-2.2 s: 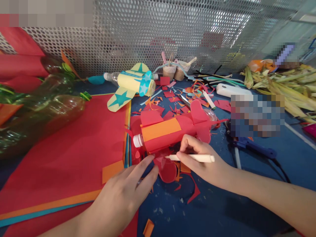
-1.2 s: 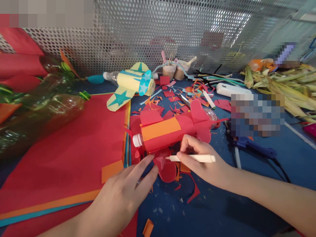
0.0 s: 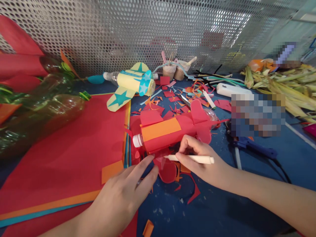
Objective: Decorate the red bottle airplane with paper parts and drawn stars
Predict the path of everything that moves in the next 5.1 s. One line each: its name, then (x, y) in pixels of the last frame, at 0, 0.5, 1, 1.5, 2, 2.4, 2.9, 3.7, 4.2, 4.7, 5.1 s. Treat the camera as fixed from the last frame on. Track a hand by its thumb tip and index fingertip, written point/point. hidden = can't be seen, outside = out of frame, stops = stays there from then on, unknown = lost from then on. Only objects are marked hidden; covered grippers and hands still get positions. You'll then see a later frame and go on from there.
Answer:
white marker pen: (191, 159) (190, 158) (190, 158) (187, 160) (200, 158) (197, 163) (194, 160) stops
right hand: (175, 155)/(185, 158) (175, 154)/(185, 157) (175, 156)/(184, 158) (171, 161)/(181, 161) (181, 154)/(186, 158) (177, 160)/(186, 161) (176, 158)/(187, 159) stops

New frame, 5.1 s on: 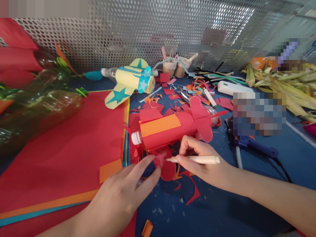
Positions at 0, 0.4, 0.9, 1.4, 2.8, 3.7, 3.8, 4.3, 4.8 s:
right hand: (174, 158)/(186, 159) (175, 161)/(187, 161) (175, 159)/(187, 160) (175, 157)/(187, 158) (177, 156)/(188, 158) (181, 155)/(191, 158) (181, 155)/(191, 157) (182, 154)/(192, 157) (181, 152)/(190, 157)

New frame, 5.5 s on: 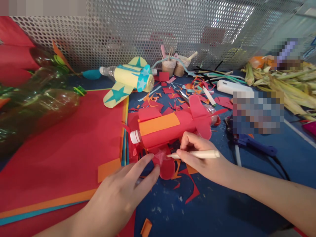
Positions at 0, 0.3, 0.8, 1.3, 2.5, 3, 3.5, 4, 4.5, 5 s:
red bottle airplane: (171, 126) (171, 127) (171, 126) (171, 127) (175, 127) (167, 123) (164, 102) (149, 101) (151, 112) (146, 117)
white marker pen: (194, 155) (195, 156) (195, 156) (195, 156) outside (183, 230) outside (218, 137) (205, 143) (210, 138)
left hand: (137, 181)/(158, 171) (139, 179)/(158, 171) (140, 180)/(158, 171) (137, 181)/(158, 171) (176, 129)/(166, 103) (181, 117)/(176, 110) (178, 82)/(176, 86) (142, 81)/(144, 85) (148, 94)/(131, 114) (134, 99)/(124, 120)
right hand: (177, 153)/(188, 155) (177, 153)/(188, 155) (176, 154)/(187, 156) (177, 153)/(188, 156) outside outside outside (187, 148)/(205, 136) (191, 142)/(198, 142) (197, 138)/(205, 138)

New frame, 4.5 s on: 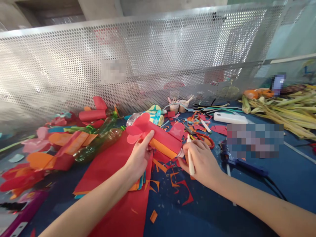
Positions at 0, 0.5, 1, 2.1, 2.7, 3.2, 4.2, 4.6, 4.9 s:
red bottle airplane: (158, 138) (156, 140) (168, 149) (169, 150) (169, 158) stops
white marker pen: (190, 156) (192, 153) (200, 138) (211, 131) (211, 170) (208, 174) (212, 173) (210, 181) (209, 180)
left hand: (155, 131)/(150, 139) (151, 133)/(146, 142) (165, 161)/(162, 165) (182, 180)/(191, 177) (176, 188)/(188, 187) (169, 191)/(190, 188) (170, 191)/(191, 190) (172, 189)/(193, 188) (170, 191)/(192, 188)
right hand: (183, 156)/(185, 155) (186, 153)/(187, 152) (195, 145)/(197, 141) (197, 133)/(200, 135) (197, 165)/(200, 168) (193, 171)/(200, 174) (200, 168)/(204, 172) (197, 176)/(202, 179) (196, 176)/(202, 179)

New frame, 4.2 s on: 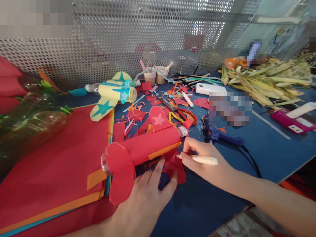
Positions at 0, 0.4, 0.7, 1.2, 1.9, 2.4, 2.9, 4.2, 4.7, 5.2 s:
white marker pen: (197, 159) (196, 169) (195, 168) (193, 163) (200, 163) (196, 163) (191, 163) (194, 154) stops
left hand: (148, 187)/(172, 177) (150, 185)/(175, 174) (149, 187)/(174, 175) (150, 185)/(172, 177) (149, 186)/(172, 176) (151, 185)/(173, 176) (151, 185)/(173, 175) (154, 184)/(174, 176) (157, 183)/(175, 175) (157, 184)/(175, 176)
right hand: (183, 154)/(189, 159) (180, 165)/(187, 169) (179, 165)/(187, 168) (177, 158)/(184, 162) (186, 160)/(192, 163) (181, 159)/(188, 162) (174, 159)/(181, 162) (178, 153)/(187, 155) stops

